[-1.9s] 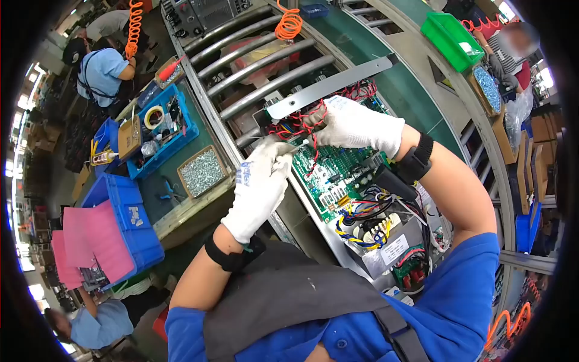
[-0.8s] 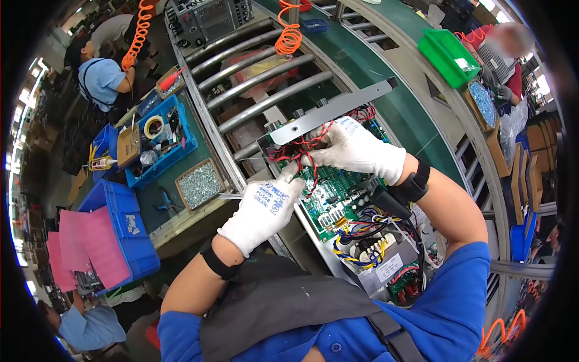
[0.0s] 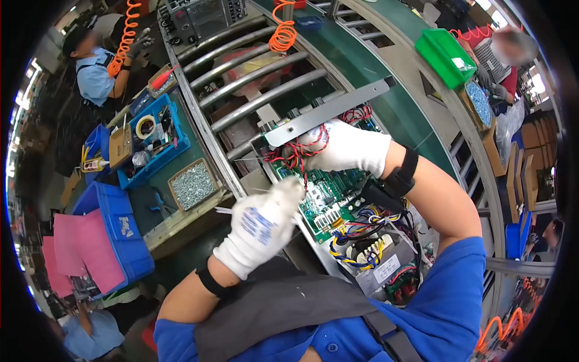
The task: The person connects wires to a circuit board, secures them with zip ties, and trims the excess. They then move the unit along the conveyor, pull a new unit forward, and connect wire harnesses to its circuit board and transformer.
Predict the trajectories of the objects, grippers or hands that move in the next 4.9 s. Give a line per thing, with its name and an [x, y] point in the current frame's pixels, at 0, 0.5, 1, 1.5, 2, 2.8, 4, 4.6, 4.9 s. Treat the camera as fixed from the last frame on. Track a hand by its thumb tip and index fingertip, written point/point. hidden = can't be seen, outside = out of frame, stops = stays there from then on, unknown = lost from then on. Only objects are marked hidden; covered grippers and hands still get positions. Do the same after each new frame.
red and black wire bundle: [299, 149] [291, 145] [294, 150] [293, 150] [289, 155] [291, 148] [283, 153] [282, 159] [285, 154]
bunch of white zip ties: [225, 211] [231, 217] [231, 210] [223, 209] [221, 217] [300, 224] hidden hidden hidden
left hand: [288, 212]/[300, 195] [286, 197]/[295, 187] [291, 200]/[300, 191] [292, 196]/[296, 186] [283, 197]/[285, 187] [301, 190]/[300, 180] [302, 176]/[299, 182] [302, 178]/[306, 180] [306, 175]/[309, 177]
right hand: [306, 160]/[297, 147] [294, 156]/[290, 142] [298, 160]/[284, 138] [305, 163]/[293, 147] [305, 162]/[283, 152] [300, 159]/[293, 142] [292, 156]/[302, 163] [300, 158]/[275, 156] [306, 155]/[292, 141]

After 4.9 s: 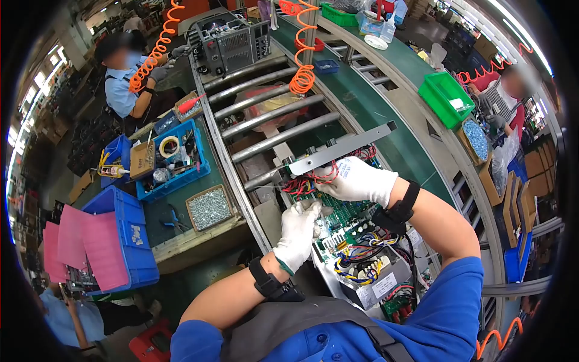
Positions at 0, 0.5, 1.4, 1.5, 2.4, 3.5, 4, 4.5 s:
red and black wire bundle: [302, 184] [298, 184] [304, 186] [304, 181] [311, 179] [318, 175] [325, 175] [325, 175]
left hand: [318, 202]/[320, 204] [317, 206]/[320, 207] [316, 208]/[313, 204] [313, 204]/[309, 196] [313, 206]/[311, 201] [311, 200]/[304, 182] [328, 254]/[339, 231] [324, 271]/[327, 270]
right hand: [320, 186]/[309, 174] [317, 190]/[309, 181] [314, 185]/[311, 182] [317, 184]/[314, 183] [327, 198]/[320, 190] [341, 203]/[336, 201] [338, 264]/[337, 250] [345, 260]/[348, 253]

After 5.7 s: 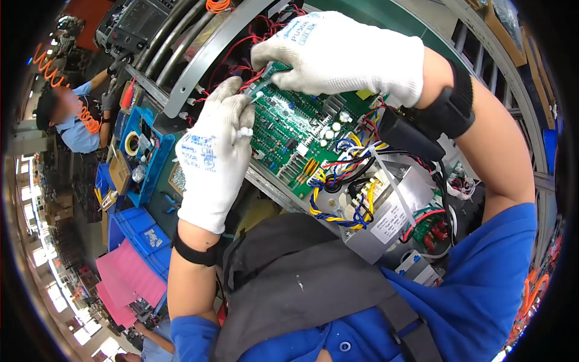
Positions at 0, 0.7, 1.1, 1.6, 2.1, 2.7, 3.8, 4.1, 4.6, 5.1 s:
red and black wire bundle: [242, 76] [240, 72] [227, 80] [220, 92] [224, 88] [213, 92] [224, 86] [222, 82] [204, 88] [204, 72]
bunch of white zip ties: [244, 132] [238, 138] [239, 142] [262, 177] hidden hidden [198, 132] [195, 129] [188, 124] [180, 118]
white zip tie: hidden hidden hidden [241, 130] [247, 110] [247, 109] hidden hidden hidden [253, 85]
left hand: [249, 108]/[248, 95] [243, 112]/[242, 98] [241, 121]/[242, 101] [277, 162]/[275, 148] [249, 122]/[252, 111] [248, 124]/[247, 106] [252, 105]/[249, 111] [253, 91]/[252, 107] [250, 101]/[240, 79] [250, 98]/[247, 89]
right hand: [280, 74]/[261, 56] [294, 61]/[277, 46] [271, 67]/[228, 53] [260, 101]/[227, 71] [256, 88]/[259, 80] [243, 92]/[240, 90] [235, 64]/[255, 87] [245, 68]/[260, 78] [241, 65]/[241, 65] [268, 83]/[262, 77]

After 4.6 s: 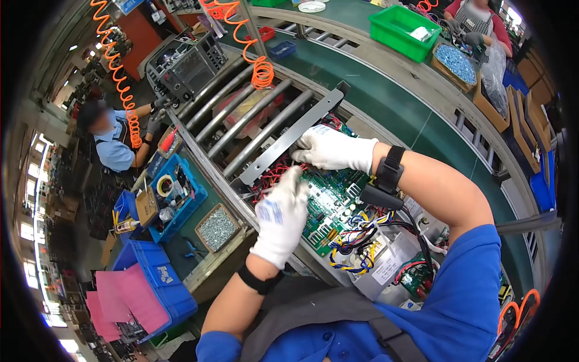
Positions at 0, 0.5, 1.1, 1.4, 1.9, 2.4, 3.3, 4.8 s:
red and black wire bundle: [280, 172] [285, 163] [285, 163] [285, 163] [285, 163] [285, 163] [282, 167] [294, 159]
bunch of white zip ties: [249, 189] [246, 184] [249, 178] [246, 180] [246, 181] [245, 179] [259, 177] hidden
white zip tie: hidden [303, 173] [301, 174] [299, 175] [298, 175] [295, 180] [302, 159] [309, 136]
left hand: [302, 184]/[297, 168] [299, 181]/[297, 174] [301, 186]/[299, 183] [302, 187]/[298, 182] [303, 187]/[300, 183] [300, 181]/[292, 170] [297, 173]/[292, 159] [312, 207]/[313, 202]
right hand: [295, 156]/[292, 154] [314, 174]/[310, 169] [308, 167]/[307, 169] [307, 172]/[305, 169] [306, 174]/[305, 169] [309, 179]/[305, 175] [310, 145]/[307, 148] [324, 157]/[316, 144]

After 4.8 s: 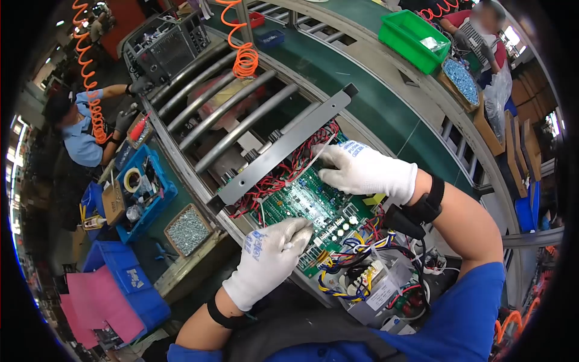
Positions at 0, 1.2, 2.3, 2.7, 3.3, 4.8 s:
red and black wire bundle: [285, 172] [289, 163] [308, 146] [314, 142] [308, 148] [320, 145]
bunch of white zip ties: hidden hidden [222, 197] [241, 207] [229, 209] [235, 214]
white zip tie: [308, 224] [319, 178] [330, 177] [332, 171] [337, 180] [347, 176]
left hand: [306, 232]/[306, 224] [305, 187]/[300, 178] [298, 171]/[291, 172] [304, 166]/[297, 164] [311, 182]/[305, 172] [325, 173]/[313, 170]
right hand: [323, 174]/[312, 155] [318, 190]/[310, 174] [328, 182]/[319, 174] [325, 172]/[319, 167] [323, 165]/[323, 169] [338, 177]/[329, 173]

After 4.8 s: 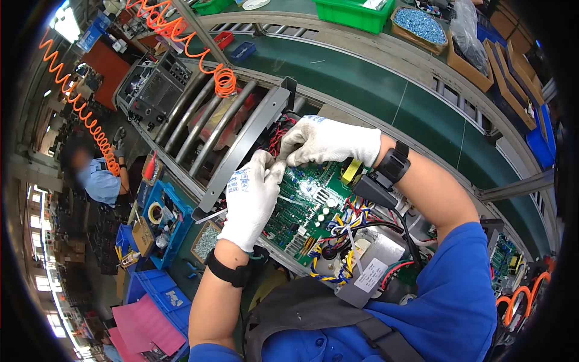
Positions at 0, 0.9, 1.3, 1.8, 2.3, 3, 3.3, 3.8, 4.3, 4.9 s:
red and black wire bundle: [276, 140] [257, 173] [257, 173] [257, 173] [278, 140] stops
white zip tie: [284, 163] [298, 154] stops
left hand: [279, 164]/[271, 164] [314, 234]/[315, 225] [321, 237]/[327, 227] [300, 210]/[305, 200] [292, 175]/[289, 172] [283, 165]/[281, 161] [284, 171]/[281, 167] [278, 159]/[276, 154] [285, 162]/[277, 142] [284, 150]/[290, 154]
right hand: [290, 164]/[287, 163] [319, 242]/[314, 226] [314, 231]/[313, 218] [307, 178]/[301, 173] [293, 131]/[294, 128] [297, 137]/[288, 123] [293, 135]/[284, 125] [298, 146]/[290, 135] [289, 137]/[282, 129] [291, 136]/[285, 129]

